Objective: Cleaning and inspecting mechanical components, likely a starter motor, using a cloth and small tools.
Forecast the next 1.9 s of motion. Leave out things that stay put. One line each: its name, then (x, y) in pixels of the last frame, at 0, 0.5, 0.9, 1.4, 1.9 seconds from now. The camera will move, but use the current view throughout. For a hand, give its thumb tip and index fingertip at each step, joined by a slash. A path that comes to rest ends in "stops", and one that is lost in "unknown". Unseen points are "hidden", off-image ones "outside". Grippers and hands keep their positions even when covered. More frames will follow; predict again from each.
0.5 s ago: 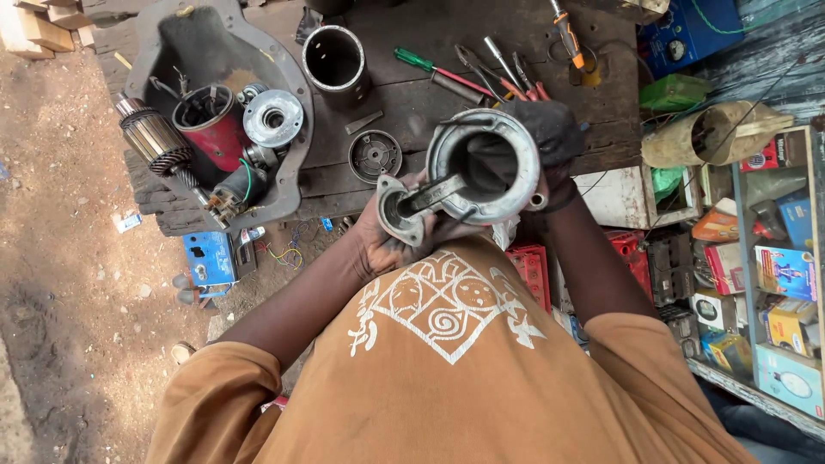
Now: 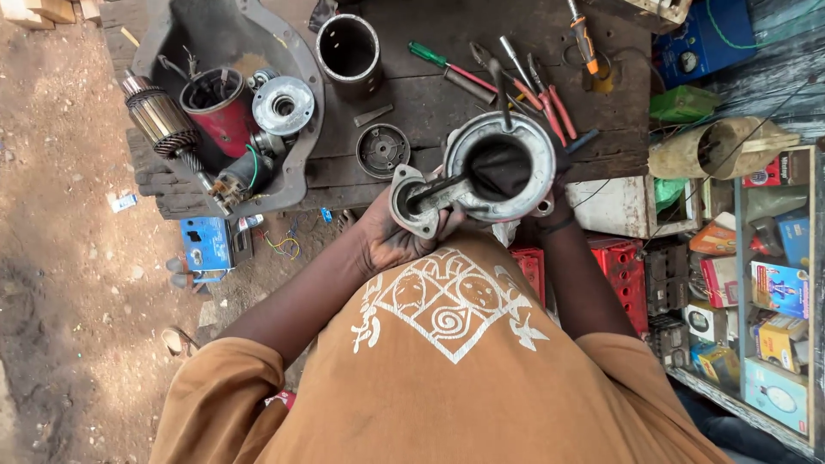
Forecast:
dark greasy cloth: (528, 152) (564, 149) (579, 153) (570, 170) (563, 165)
left hand: (429, 173)/(454, 179) (428, 175)/(459, 186) (432, 182)/(463, 189) (440, 179)/(463, 195) (439, 182)/(466, 198)
right hand: (504, 143)/(501, 119) (534, 141)/(522, 126) (500, 154)/(505, 131) (517, 147)/(507, 144) (516, 147)/(498, 141)

